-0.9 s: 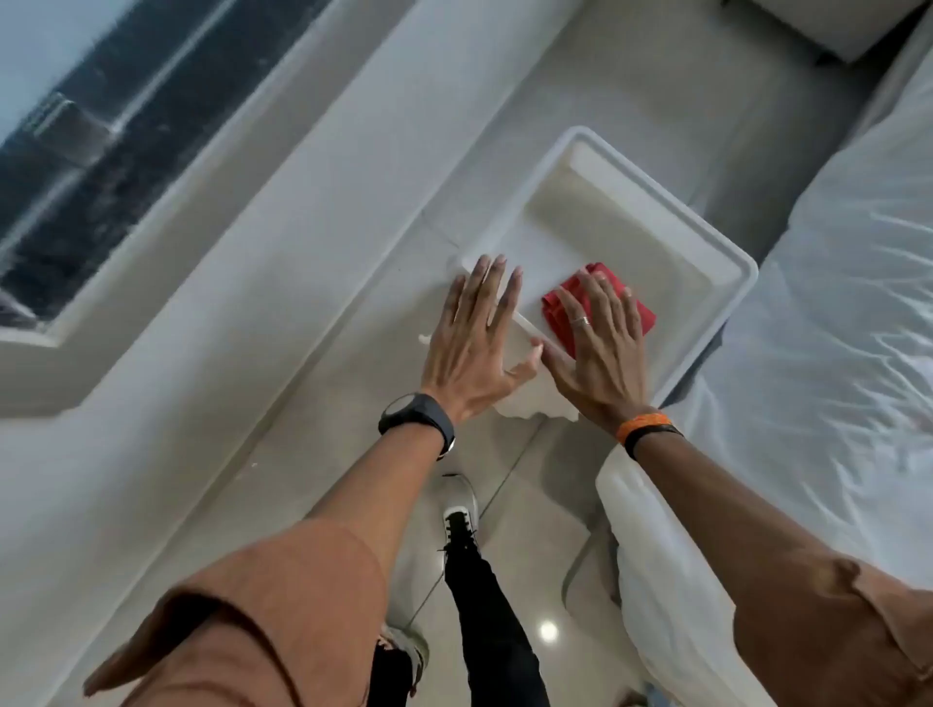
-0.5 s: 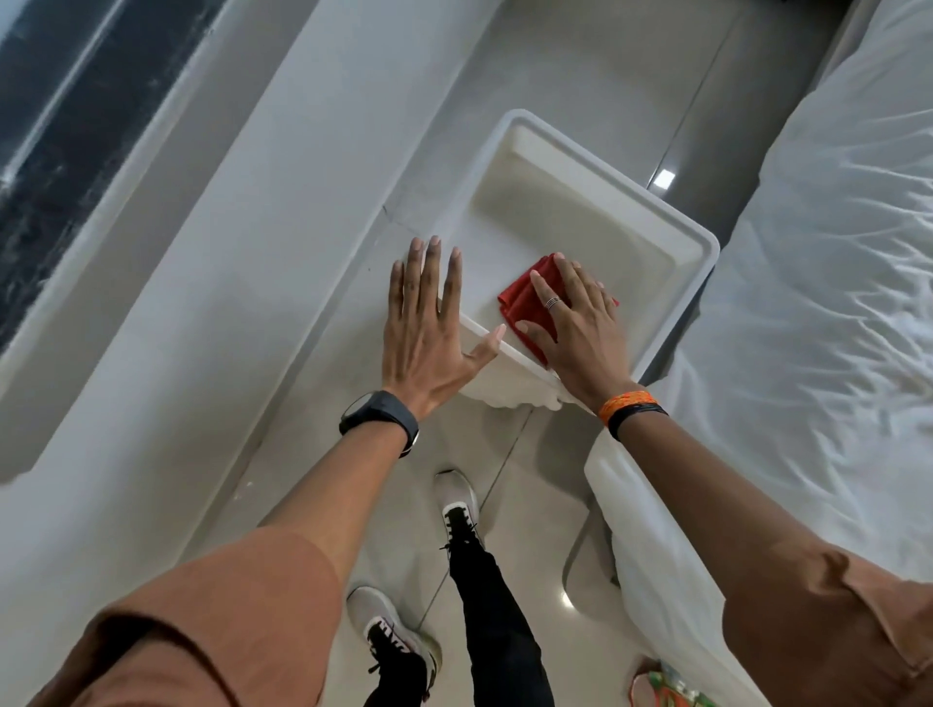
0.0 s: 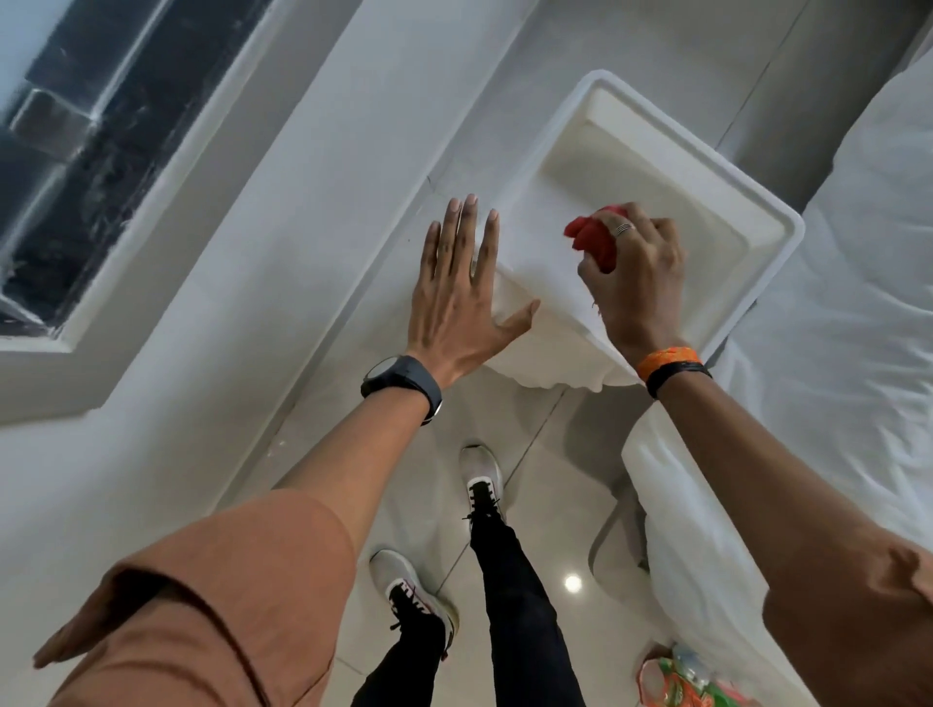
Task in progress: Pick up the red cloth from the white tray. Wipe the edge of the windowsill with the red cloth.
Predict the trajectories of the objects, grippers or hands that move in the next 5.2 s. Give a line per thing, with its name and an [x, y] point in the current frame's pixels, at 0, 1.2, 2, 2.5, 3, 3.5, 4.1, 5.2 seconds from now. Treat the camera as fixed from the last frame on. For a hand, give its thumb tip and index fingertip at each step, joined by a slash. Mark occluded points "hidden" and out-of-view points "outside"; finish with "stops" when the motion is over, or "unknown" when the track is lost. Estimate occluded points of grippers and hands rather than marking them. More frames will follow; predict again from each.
red cloth: [596, 239] [291, 426] [293, 425] [288, 424] [274, 451] [266, 470] [287, 429] [258, 470]
left hand: [533, 294]/[481, 212] [252, 490]/[237, 451] [236, 491]/[243, 452] [255, 487]/[243, 448] [233, 480]/[247, 452] stops
right hand: [592, 258]/[587, 233] [290, 432]/[296, 412] [290, 432]/[290, 416] [292, 432]/[292, 416] [272, 462]/[271, 449] [263, 481]/[261, 466] [285, 440]/[284, 423] [258, 480]/[259, 472]

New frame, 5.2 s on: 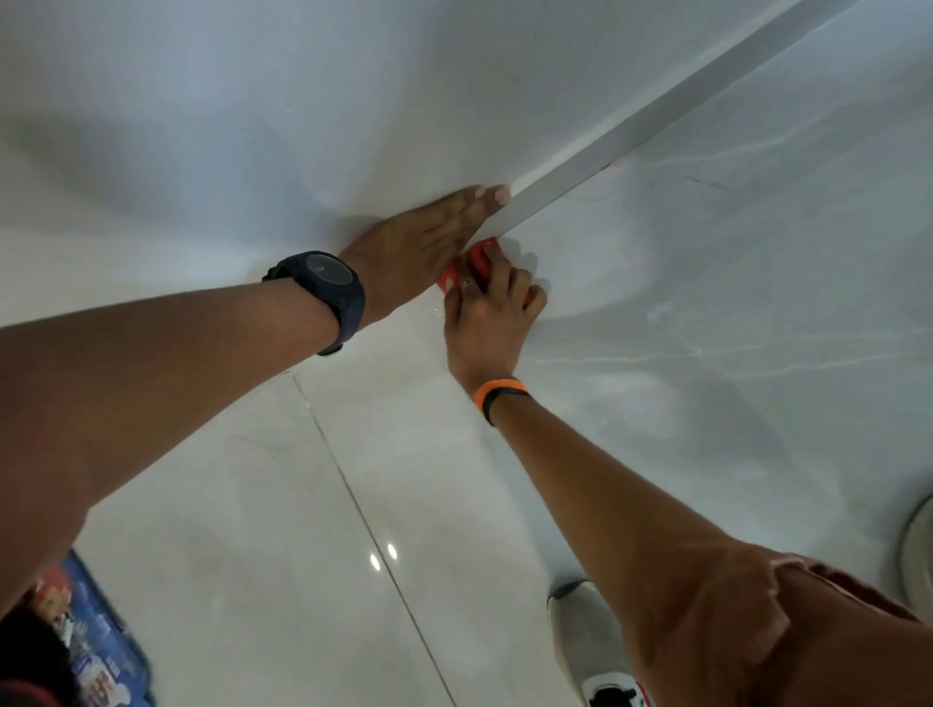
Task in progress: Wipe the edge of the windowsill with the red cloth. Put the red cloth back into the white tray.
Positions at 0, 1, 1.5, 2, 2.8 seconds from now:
red cloth: [475, 265] [457, 295] [466, 290] [552, 242] hidden
right hand: [462, 290]/[468, 275] [450, 318]/[444, 298] [447, 308]/[440, 296] [566, 277]/[550, 257] unknown

